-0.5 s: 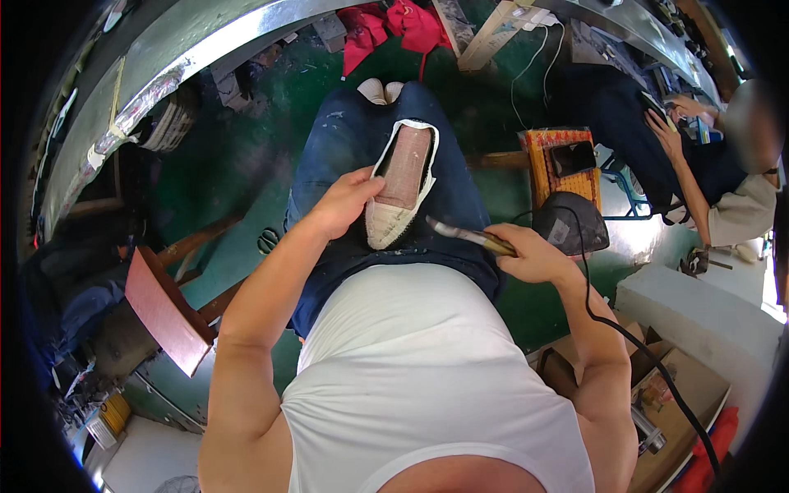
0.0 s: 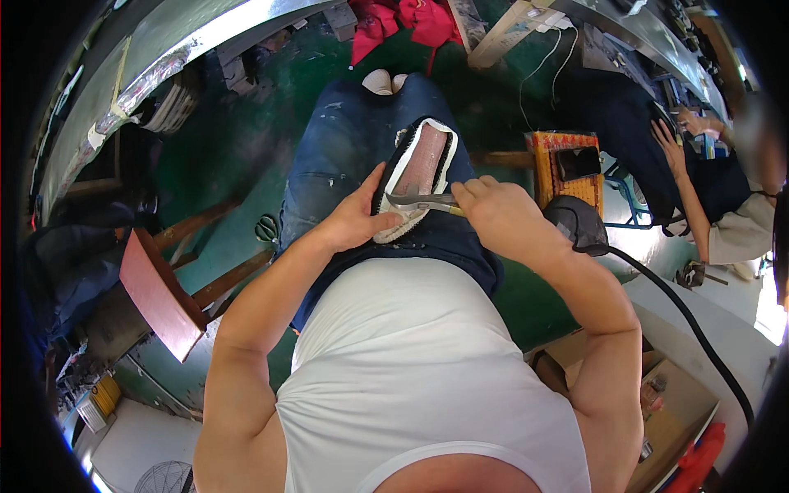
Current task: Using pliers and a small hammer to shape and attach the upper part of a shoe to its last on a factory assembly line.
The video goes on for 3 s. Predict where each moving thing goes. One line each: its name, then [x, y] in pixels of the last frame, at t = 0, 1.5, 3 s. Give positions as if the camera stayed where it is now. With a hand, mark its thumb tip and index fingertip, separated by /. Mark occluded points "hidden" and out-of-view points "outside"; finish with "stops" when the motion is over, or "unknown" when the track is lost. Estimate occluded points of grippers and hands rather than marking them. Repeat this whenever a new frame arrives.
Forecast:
metal lasting pliers: [438, 202] [459, 195] [472, 190]
left hand: [401, 219]/[385, 166] [407, 192]/[416, 155] [408, 182]/[399, 147]
right hand: [472, 215]/[459, 187] [474, 211]/[474, 202] [478, 224]/[476, 217]

